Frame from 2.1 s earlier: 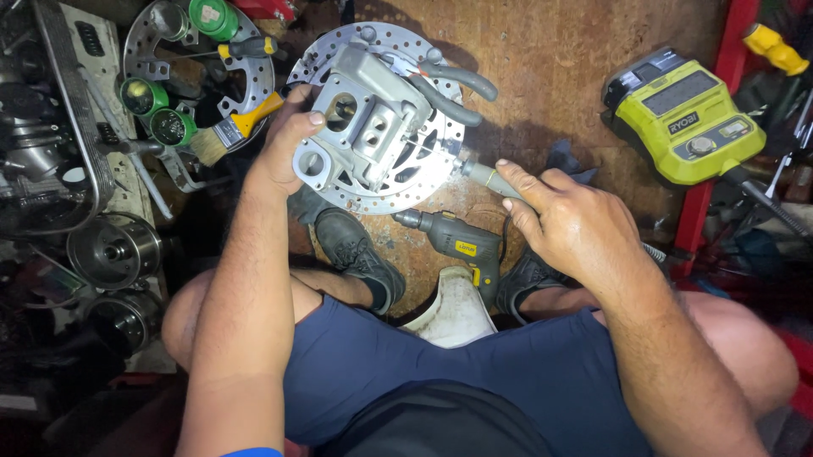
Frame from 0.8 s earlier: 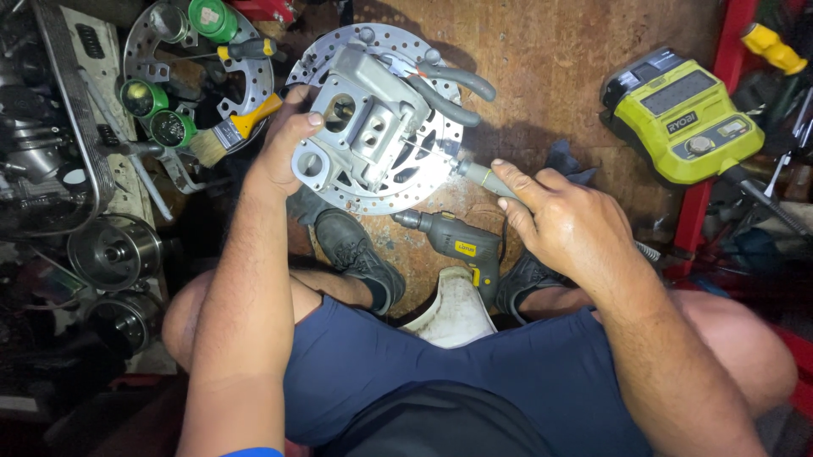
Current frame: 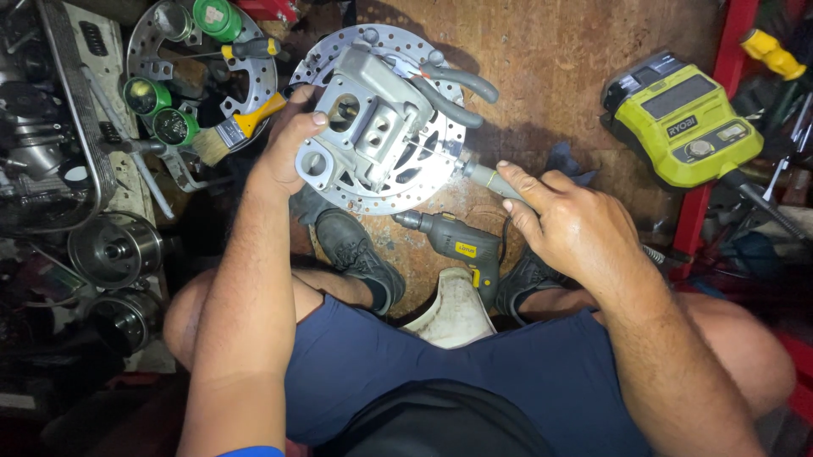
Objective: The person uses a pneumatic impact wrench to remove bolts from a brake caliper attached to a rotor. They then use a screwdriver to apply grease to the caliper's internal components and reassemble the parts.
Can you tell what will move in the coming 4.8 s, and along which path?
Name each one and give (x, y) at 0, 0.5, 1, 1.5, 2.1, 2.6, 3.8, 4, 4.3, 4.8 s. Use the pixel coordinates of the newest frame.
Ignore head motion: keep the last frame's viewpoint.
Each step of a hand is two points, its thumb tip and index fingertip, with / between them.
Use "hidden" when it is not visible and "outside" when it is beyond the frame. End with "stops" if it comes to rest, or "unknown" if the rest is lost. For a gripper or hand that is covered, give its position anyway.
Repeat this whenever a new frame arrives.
silver cast-metal housing (caliper / cylinder head): (365, 122) (365, 122) (365, 121) (359, 132) (301, 111) (339, 129) (339, 129) (339, 129) (339, 129) (365, 125)
grey rotary tool handpiece with flexible shaft: (493, 182) (493, 181) (493, 180) (496, 184) (491, 185) hidden (442, 210) (447, 214) (464, 221) (437, 202)
left hand: (317, 119)/(329, 96) (318, 119)/(328, 97) (318, 119)/(328, 97) (321, 114)/(317, 83) (245, 83)/(240, 96) (724, 88)/(742, 76) (746, 151)/(742, 150) (760, 133)/(753, 139) (675, 105)/(724, 23) (355, 166)/(302, 125)
right hand: (511, 208)/(506, 164) (510, 208)/(504, 164) (509, 208)/(503, 164) (514, 212)/(506, 173) (513, 206)/(493, 167) (496, 239)/(495, 252) (478, 258)/(476, 242) (481, 248)/(479, 227) (478, 251)/(478, 222) (421, 226)/(448, 206)

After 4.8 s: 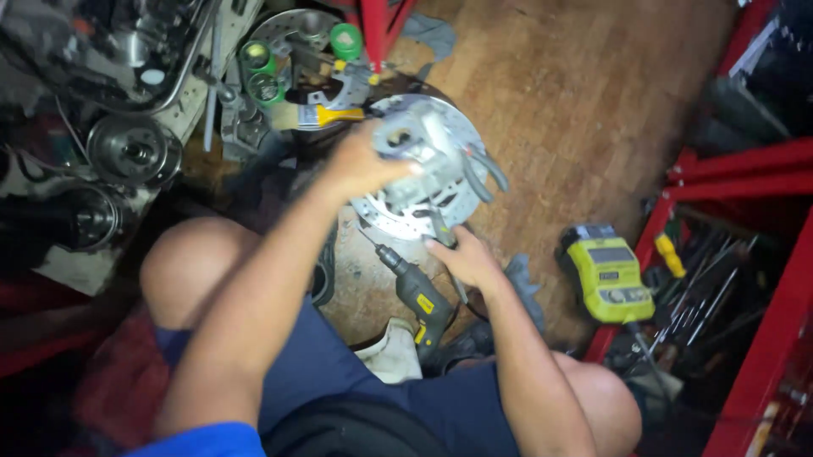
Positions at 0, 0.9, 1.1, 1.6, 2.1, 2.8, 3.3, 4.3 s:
grey rotary tool handpiece with flexible shaft: (442, 232) (469, 286) (475, 299) (463, 309) hidden hidden hidden hidden
screwdriver with black and yellow handle: (343, 67) (343, 67) (343, 67) (343, 67) (343, 67) (343, 67) (333, 64) outside
left hand: (421, 168)/(388, 129) (434, 201)/(389, 142) (435, 211)/(393, 146) (424, 220)/(408, 152) (425, 185)/(422, 184) (427, 166)/(429, 168) (446, 184)/(455, 170) (455, 194)/(467, 185)
right hand: (426, 243)/(445, 241) (449, 218)/(453, 223) (451, 235)/(455, 237) (465, 273)/(465, 272) (453, 243)/(452, 242) (488, 242)/(478, 237) (327, 64)/(333, 60) (292, 33)/(294, 30)

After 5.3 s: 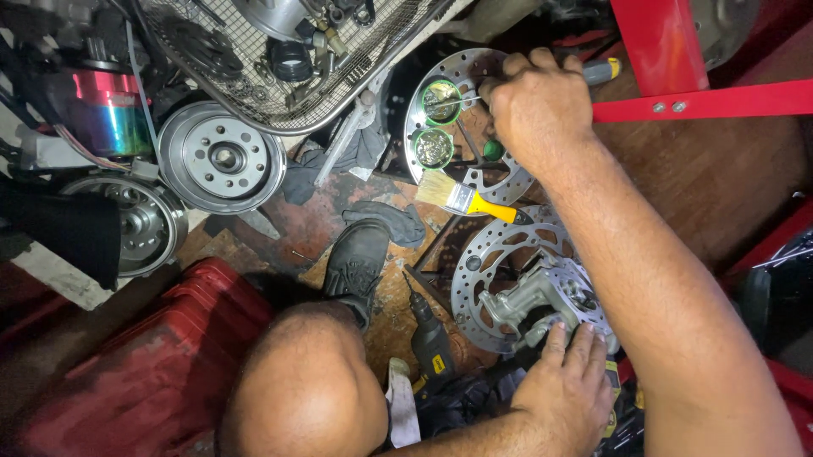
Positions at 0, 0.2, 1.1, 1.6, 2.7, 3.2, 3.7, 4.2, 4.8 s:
silver cast-metal housing (caliper / cylinder head): (559, 302) (561, 301) (560, 303) (564, 322) stops
screwdriver with black and yellow handle: (546, 84) (564, 57) (542, 97) (750, 302) (678, 348) (674, 338) (670, 337) (672, 334) (670, 327)
left hand: (607, 404)/(608, 377) (609, 412)/(611, 374) (611, 414)/(617, 380) (556, 434)/(555, 423) (529, 358)/(521, 356) (530, 366)/(529, 366) (532, 367)/(533, 356) stops
right hand: (491, 142)/(491, 100) (503, 112)/(501, 102) (513, 131)/(498, 98) (725, 290)/(724, 278) (661, 342)/(652, 334) (661, 335)/(650, 322) (660, 333)/(648, 322) (662, 329)/(652, 321) (658, 321)/(648, 312)

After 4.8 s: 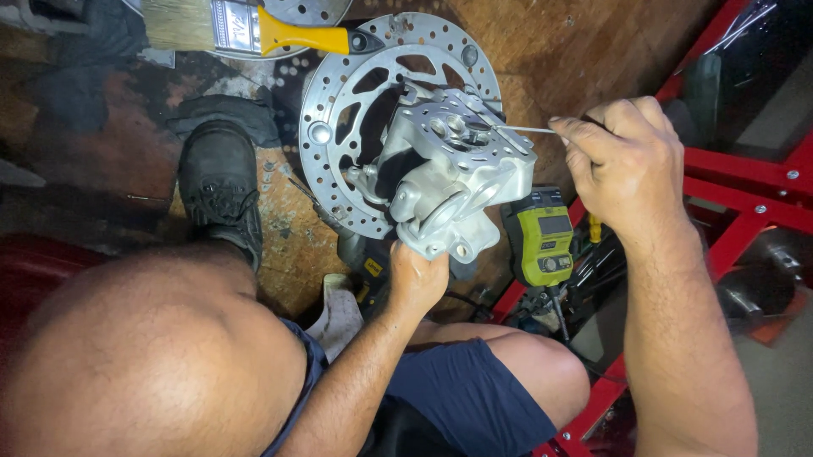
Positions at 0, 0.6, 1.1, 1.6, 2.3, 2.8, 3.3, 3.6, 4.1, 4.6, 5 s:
screwdriver with black and yellow handle: (587, 132) (590, 109) (597, 101) (604, 102) (607, 87) (619, 84) (598, 62) outside hidden hidden hidden
left hand: (440, 238)/(447, 226) (431, 244)/(437, 244) (434, 244)/(434, 251) (435, 245)/(435, 252) (435, 245)/(436, 248) (436, 246)/(437, 249) (434, 244)/(436, 252) (437, 246)/(445, 235) (455, 268)/(447, 249) (429, 249)/(423, 229) (432, 275)/(423, 263)
right hand: (571, 130)/(556, 120) (577, 108)/(554, 103) (574, 103)/(548, 103) (578, 102)/(559, 102) (563, 85)/(560, 99) (582, 85)/(574, 98) (570, 62)/(547, 62) outside unknown

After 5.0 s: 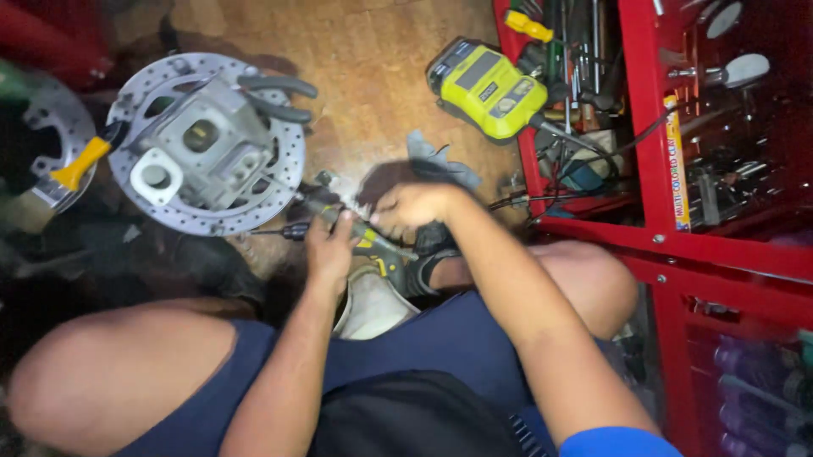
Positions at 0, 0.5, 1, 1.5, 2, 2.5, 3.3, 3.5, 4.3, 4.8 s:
left hand: (348, 212)/(344, 209) (364, 217)/(360, 216) (371, 216)/(365, 211) (373, 215)/(367, 210) (302, 218)/(272, 225) (186, 152)/(186, 119) (174, 154)/(174, 123) stops
right hand: (374, 222)/(376, 224) (482, 124)/(522, 85) (473, 122)/(523, 87) (418, 165)/(412, 159) (383, 237)/(377, 218) (355, 237)/(353, 218) (338, 232)/(348, 227) stops

